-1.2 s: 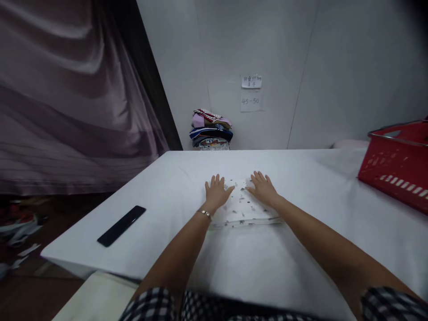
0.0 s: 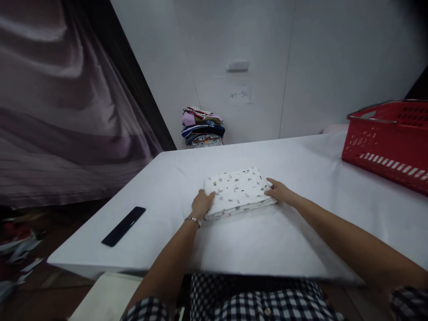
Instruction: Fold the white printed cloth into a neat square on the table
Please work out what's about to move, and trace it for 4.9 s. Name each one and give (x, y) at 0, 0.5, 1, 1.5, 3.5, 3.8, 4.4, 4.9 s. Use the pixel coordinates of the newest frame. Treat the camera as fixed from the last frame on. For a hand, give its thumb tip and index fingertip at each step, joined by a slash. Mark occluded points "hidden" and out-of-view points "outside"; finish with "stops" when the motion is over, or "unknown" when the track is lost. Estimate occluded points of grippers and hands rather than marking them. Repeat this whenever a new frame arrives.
left hand: (214, 192)/(205, 193) (221, 197)/(206, 191) (238, 211)/(238, 211) (239, 220)/(240, 210) (237, 203)/(232, 194) (224, 199)/(212, 192) (222, 198)/(210, 193) (216, 192)/(203, 190)
right hand: (266, 191)/(267, 177) (275, 184)/(273, 179) (265, 198)/(260, 197) (272, 205)/(262, 199) (248, 177)/(250, 168) unknown

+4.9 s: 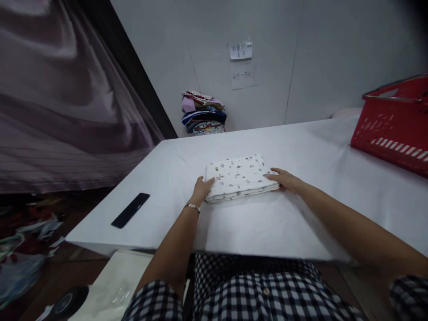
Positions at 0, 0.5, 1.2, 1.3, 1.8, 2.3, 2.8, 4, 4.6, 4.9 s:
white printed cloth: (239, 177) (236, 176) (235, 179) stops
left hand: (215, 180)/(203, 177) (211, 185)/(199, 181) (216, 192)/(211, 184) (224, 198)/(224, 190) (229, 196)/(230, 191) (229, 199)/(230, 194) (226, 193)/(229, 190) (217, 198)/(221, 196) (213, 198)/(214, 196) (224, 190)/(220, 181)
right hand: (265, 176)/(269, 169) (263, 182)/(262, 176) (261, 193)/(255, 186) (257, 197)/(252, 194) (254, 192)/(252, 194) (254, 197)/(252, 196) (254, 189)/(252, 190) (256, 199)/(251, 196) (256, 198)/(250, 197) (236, 200)/(230, 187)

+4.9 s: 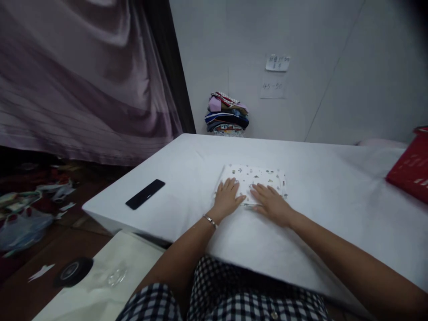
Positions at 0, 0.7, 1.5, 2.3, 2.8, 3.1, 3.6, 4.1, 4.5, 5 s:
white printed cloth: (253, 184) (253, 184) (256, 187) (258, 183) (262, 184) stops
left hand: (244, 195)/(241, 185) (242, 195)/(240, 185) (226, 189)/(218, 181) (243, 184)/(240, 177) (266, 217)/(267, 207) (258, 210)/(262, 207) (261, 220)/(261, 216) (261, 218)/(259, 219) stops
right hand: (256, 209)/(251, 194) (269, 187)/(271, 178) (274, 176)/(274, 167) (289, 178)/(286, 178) (294, 186)/(289, 182) (277, 211)/(268, 205) (271, 213)/(263, 212) (269, 213)/(266, 217) (269, 215)/(267, 218) (269, 218)/(265, 219)

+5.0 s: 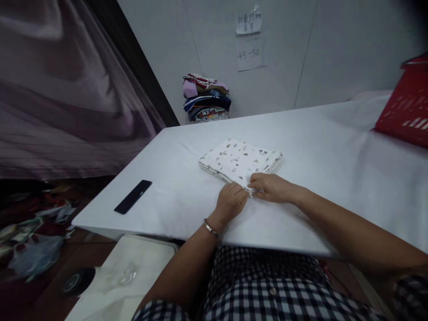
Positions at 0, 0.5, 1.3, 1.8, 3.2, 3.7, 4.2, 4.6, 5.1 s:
left hand: (247, 194)/(245, 198) (250, 196)/(248, 196) (249, 195)/(247, 197) (246, 196)/(251, 193) (248, 197)/(248, 200) (220, 180)/(224, 178) (199, 167)/(202, 167) (197, 167)/(199, 165) (197, 167)/(198, 166)
right hand: (256, 194)/(252, 195) (255, 190)/(253, 191) (257, 192)/(253, 194) (273, 155)/(267, 153) (218, 180)/(214, 170) (220, 185)/(212, 174) stops

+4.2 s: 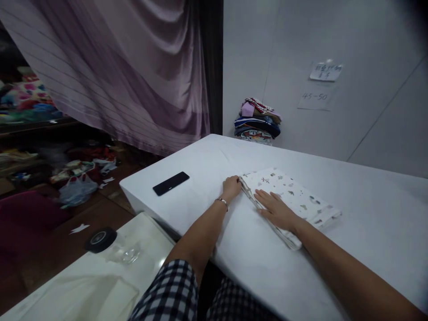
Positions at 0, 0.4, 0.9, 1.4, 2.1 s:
right hand: (258, 210)/(253, 195) (258, 211)/(253, 195) (258, 211)/(252, 196) (258, 212)/(252, 196) (265, 200)/(262, 188)

